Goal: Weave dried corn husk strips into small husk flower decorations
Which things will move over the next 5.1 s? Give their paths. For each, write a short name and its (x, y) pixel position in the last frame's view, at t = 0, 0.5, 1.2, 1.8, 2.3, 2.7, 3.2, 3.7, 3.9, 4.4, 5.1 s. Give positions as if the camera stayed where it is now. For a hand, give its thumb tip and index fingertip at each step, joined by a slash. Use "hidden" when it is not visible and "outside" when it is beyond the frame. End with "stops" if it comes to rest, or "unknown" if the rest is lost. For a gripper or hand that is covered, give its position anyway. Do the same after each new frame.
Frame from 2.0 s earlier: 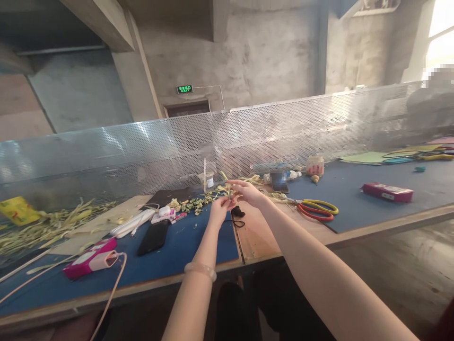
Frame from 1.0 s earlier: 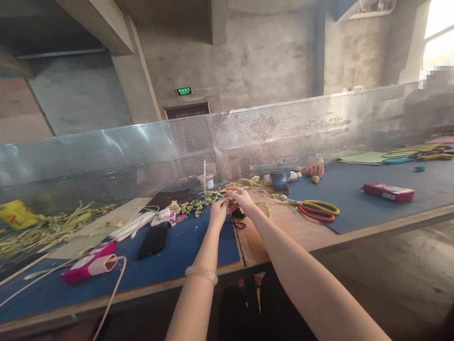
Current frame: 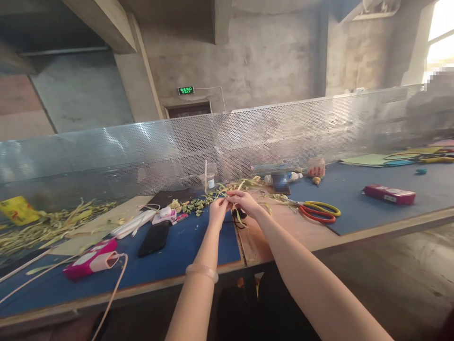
left hand: (229, 198)/(232, 200) (230, 198)/(233, 200) (229, 197)/(227, 199) (228, 198)/(228, 199) (228, 198)/(228, 200) (227, 199)/(229, 200) (222, 197)/(223, 197) (222, 199)/(225, 198) stops

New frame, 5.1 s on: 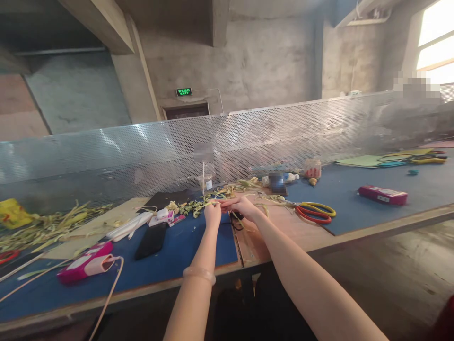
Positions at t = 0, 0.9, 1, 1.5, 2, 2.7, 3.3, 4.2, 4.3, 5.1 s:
left hand: (219, 203)/(220, 201) (210, 203)/(212, 199) (210, 202)/(213, 199) (224, 199)/(226, 196) (224, 199)/(223, 198) (228, 203)/(223, 200) (230, 204)/(228, 203) (231, 204)/(227, 204) (231, 203)/(227, 202) (227, 201)/(226, 200)
right hand: (228, 210)/(221, 205) (227, 209)/(222, 200) (227, 208)/(222, 200) (231, 203)/(227, 195) (233, 203)/(228, 194) (232, 203)/(228, 193) (231, 202)/(229, 192) (230, 202)/(228, 191) stops

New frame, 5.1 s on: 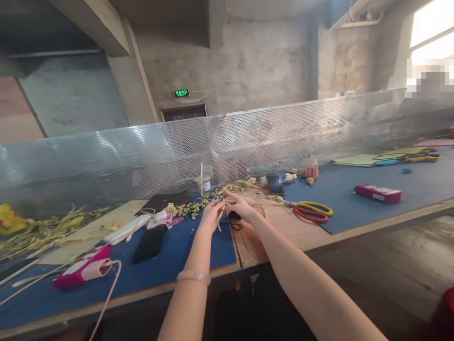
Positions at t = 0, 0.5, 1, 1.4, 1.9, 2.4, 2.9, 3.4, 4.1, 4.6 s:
right hand: (224, 210)/(223, 191) (224, 202)/(224, 190) (226, 198)/(225, 200) (227, 198)/(226, 198) (226, 197)/(224, 197) (226, 195)/(226, 193) (226, 194)/(226, 192) (225, 197)/(227, 188) (224, 198)/(230, 182) (223, 196)/(224, 186)

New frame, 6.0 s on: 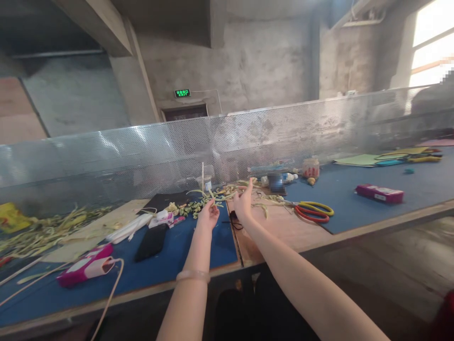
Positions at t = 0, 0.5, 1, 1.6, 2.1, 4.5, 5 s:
woven corn husk flower with loose strips: (212, 200) (215, 203) (218, 203) (225, 204) (227, 205) (227, 209) (227, 209)
right hand: (236, 195)/(242, 180) (220, 203)/(216, 202) (220, 201)/(218, 203) (224, 200)/(222, 202) (227, 197)/(227, 200) (230, 203)/(230, 205) (230, 204)/(233, 205)

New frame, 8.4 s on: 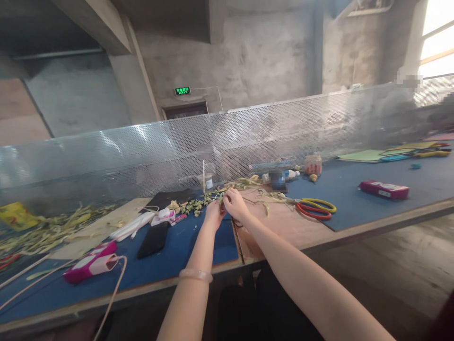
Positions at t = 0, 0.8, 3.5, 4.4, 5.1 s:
right hand: (226, 198)/(225, 202) (231, 193)/(224, 188) (241, 203)/(232, 181) (239, 205)/(229, 183) (250, 202)/(236, 182)

